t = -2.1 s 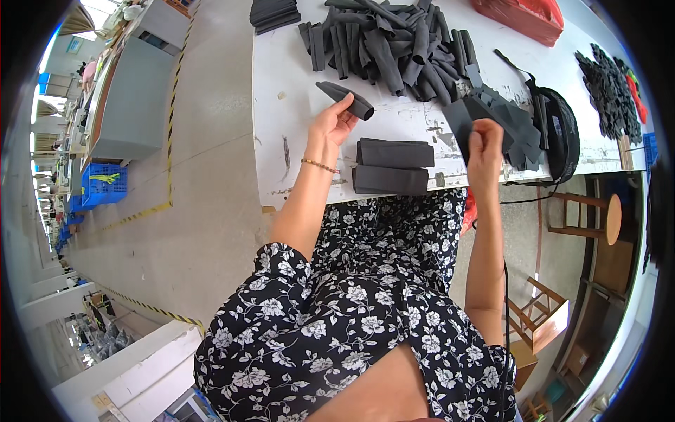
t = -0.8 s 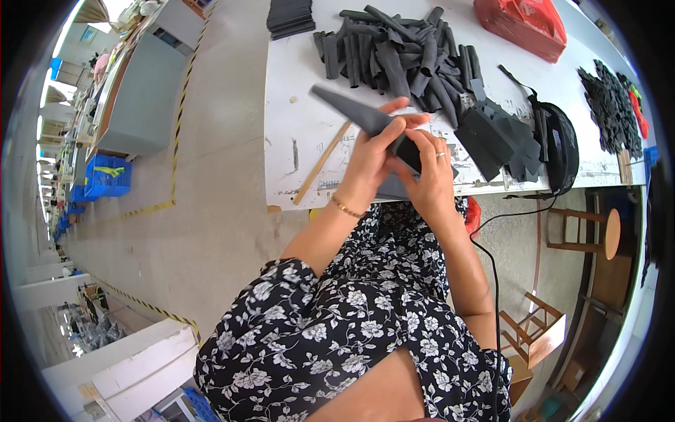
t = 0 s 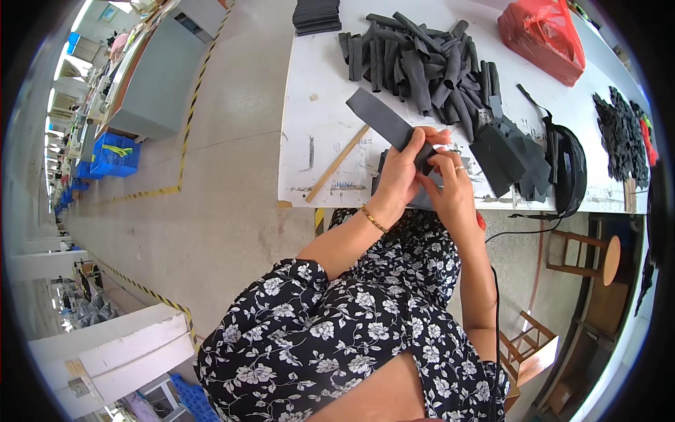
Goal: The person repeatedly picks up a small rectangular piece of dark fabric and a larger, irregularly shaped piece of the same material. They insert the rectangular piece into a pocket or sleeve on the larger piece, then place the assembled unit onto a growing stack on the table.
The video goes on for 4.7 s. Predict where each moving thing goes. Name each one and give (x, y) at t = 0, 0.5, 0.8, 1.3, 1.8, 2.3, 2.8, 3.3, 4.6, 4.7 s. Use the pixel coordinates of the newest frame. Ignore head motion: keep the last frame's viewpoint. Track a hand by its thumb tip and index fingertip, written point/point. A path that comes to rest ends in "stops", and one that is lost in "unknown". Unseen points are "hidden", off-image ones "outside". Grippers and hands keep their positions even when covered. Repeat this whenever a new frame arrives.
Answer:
dark fabric sleeve: (390, 126) (395, 124) (397, 127) (397, 126) (404, 124) (407, 160) (414, 191) stops
dark fabric sleeve: (355, 58) (355, 58) (355, 58) (355, 58) (355, 58) (355, 58) (355, 58) (358, 62) (397, 119) (390, 119)
left hand: (418, 129)/(434, 132) (403, 109)/(420, 108) (405, 112)/(425, 112) (402, 112)/(422, 111) (407, 113)/(430, 108) (374, 143)/(378, 135) (329, 93)/(330, 90) (354, 66)/(350, 66) (404, 113)/(409, 113) (397, 111)/(402, 111)
right hand: (428, 171)/(434, 160) (437, 166)/(441, 162) (439, 165)/(443, 162) (436, 163)/(442, 158) (454, 150)/(448, 150) (445, 171)/(446, 170) (460, 180)/(470, 175) (476, 174)/(478, 166) (468, 142)/(461, 147) (479, 146)/(476, 148)

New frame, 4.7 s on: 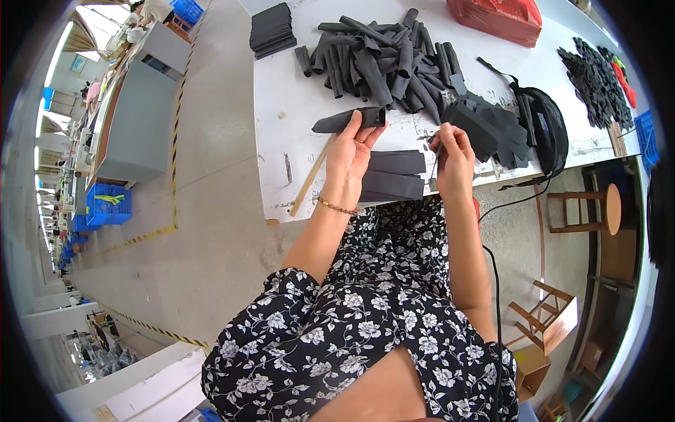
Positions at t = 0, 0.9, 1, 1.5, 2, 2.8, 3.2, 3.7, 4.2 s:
dark fabric sleeve: (350, 120) (348, 119) (350, 119) (345, 122) (358, 124) (365, 123) (360, 121) (333, 119) (329, 122)
dark rectangular insert: (436, 164) (427, 139) (417, 140) (434, 135) (407, 138) (407, 139) (404, 137) (399, 147) (387, 148)
left hand: (356, 111)/(361, 111) (355, 111)/(363, 113) (360, 113)/(365, 114) (352, 114)/(360, 117) (363, 113)/(369, 115) (367, 112)/(377, 113) (365, 112)/(372, 107) (368, 114)/(375, 99) (364, 119)/(379, 115)
right hand: (442, 126)/(440, 128) (421, 151)/(429, 126) (410, 152)/(417, 127) (426, 141)/(436, 126) (411, 147)/(414, 132) (419, 146)/(415, 132) (420, 144)/(414, 132) (393, 155)/(403, 126) (394, 162)/(396, 141)

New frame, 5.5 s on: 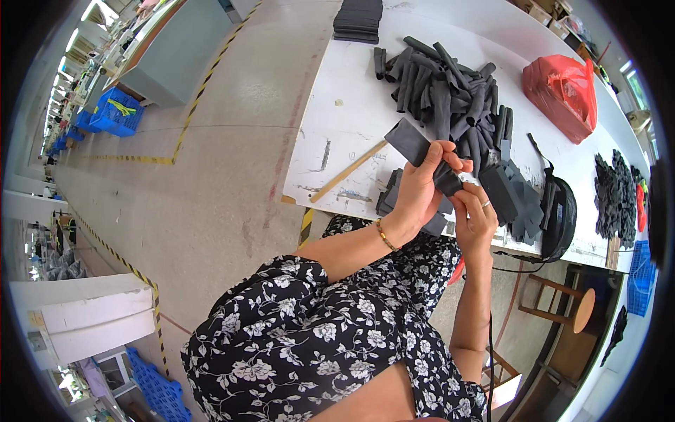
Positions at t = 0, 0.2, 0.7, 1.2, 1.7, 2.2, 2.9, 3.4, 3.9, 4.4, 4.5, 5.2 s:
dark fabric sleeve: (422, 156) (421, 156) (432, 152) (450, 177) (435, 186) (428, 191) stops
dark fabric sleeve: hidden hidden hidden (413, 91) (413, 91) (413, 91) (404, 90) (399, 133) (420, 141) (426, 145) (429, 147) (438, 152)
dark rectangular insert: (493, 224) (493, 224) (493, 224) (493, 224) (493, 224) (493, 224) (481, 202) (483, 206) (506, 238) (536, 220) (536, 221) (543, 214)
left hand: (434, 144)/(450, 148) (433, 144)/(449, 148) (427, 137)/(452, 140) (400, 137)/(412, 134) (405, 150)/(408, 140) (405, 168)/(402, 161) (400, 92)/(397, 94) (395, 132)/(400, 130) (422, 137)/(424, 139) (430, 138)/(435, 143) (433, 140)/(437, 143) (450, 154)/(449, 143)
right hand: (455, 196)/(459, 195) (453, 196)/(458, 194) (456, 184)/(457, 180) (463, 193)/(471, 193) (462, 195)/(465, 185) (453, 198)/(457, 189) (467, 218)/(475, 213) (459, 221)/(469, 214) (494, 235)/(499, 228) (461, 207)/(475, 191) (464, 206)/(472, 188) (469, 198)/(479, 179)

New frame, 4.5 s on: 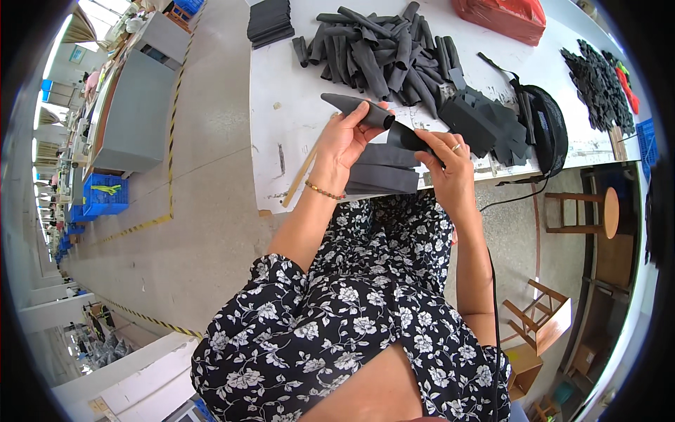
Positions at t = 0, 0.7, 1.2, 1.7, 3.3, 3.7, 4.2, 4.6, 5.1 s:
dark fabric sleeve: (359, 111) (365, 112) (347, 105) (346, 117) (355, 110) (366, 138) (379, 177) stops
dark rectangular insert: (412, 140) (397, 126) (358, 144) (341, 152) hidden hidden hidden hidden hidden
left hand: (364, 102)/(372, 102) (381, 108)/(379, 97) (385, 113)/(399, 111) (380, 119)/(398, 118) (358, 97)/(378, 83) (329, 114)/(337, 110) (309, 124)/(310, 121) (280, 54)/(281, 59) (298, 53)/(297, 53)
right hand: (420, 153)/(420, 132) (422, 143)/(421, 120) (402, 159)/(407, 138) (397, 162)/(403, 146) (405, 125)/(403, 129) (410, 143)/(413, 142) (413, 172)/(419, 166) (461, 144)/(471, 126) (468, 148)/(468, 138)

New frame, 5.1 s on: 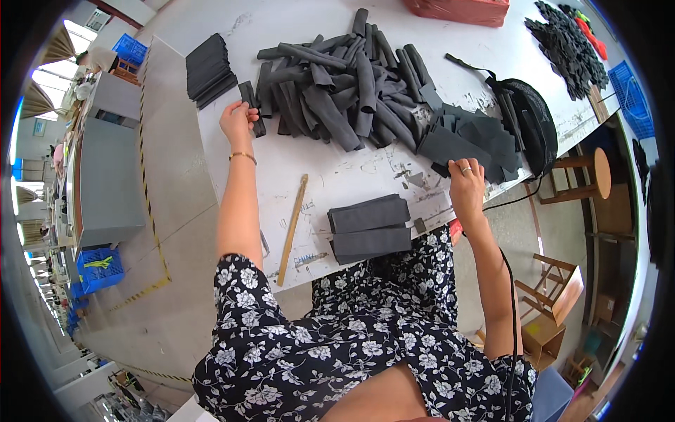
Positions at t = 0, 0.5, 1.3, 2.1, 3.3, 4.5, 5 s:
dark fabric sleeve: (252, 109) (278, 185) (323, 202) (335, 205) (319, 211) (328, 213) (326, 206)
dark rectangular insert: (451, 149) (449, 149) (394, 204) (390, 203) (384, 229) hidden hidden
left hand: (245, 105)/(243, 104) (280, 178)/(280, 172) (320, 171)/(331, 163) (338, 179)/(345, 170) (351, 198)/(373, 194) (339, 203)/(362, 191) (327, 199)/(350, 181)
right hand: (454, 174)/(452, 163) (444, 169)/(451, 156) (397, 225)/(414, 211) (411, 210)/(409, 204) (376, 231)/(377, 220) (384, 228)/(385, 225) (376, 215)/(382, 215)

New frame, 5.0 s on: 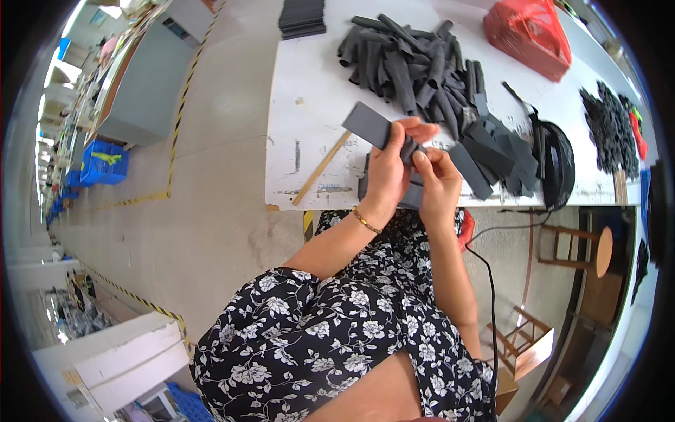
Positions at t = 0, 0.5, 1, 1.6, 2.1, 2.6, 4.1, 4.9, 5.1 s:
dark fabric sleeve: (382, 133) (390, 143) (379, 134) (391, 146) (407, 173) stops
dark fabric sleeve: (400, 82) (400, 82) (400, 82) (400, 82) (400, 82) (384, 91) (385, 121) stops
dark rectangular insert: (470, 171) (470, 171) (470, 171) (470, 171) (470, 171) (466, 164) (431, 149) (436, 148) (436, 149)
left hand: (388, 122)/(410, 120) (355, 120)/(372, 108) (343, 110)/(349, 107) (353, 121)/(359, 116) (363, 96)/(364, 98) (384, 93)/(389, 97) (392, 115)/(394, 115) (399, 120)/(398, 117) (405, 126)/(398, 116)
right hand: (417, 160)/(420, 164) (432, 158)/(435, 159) (437, 165)/(446, 155) (431, 159)/(430, 159) (448, 179)/(454, 176) (467, 186)/(469, 178) (444, 161)/(439, 148) (451, 164)/(447, 145) (444, 164)/(442, 144)

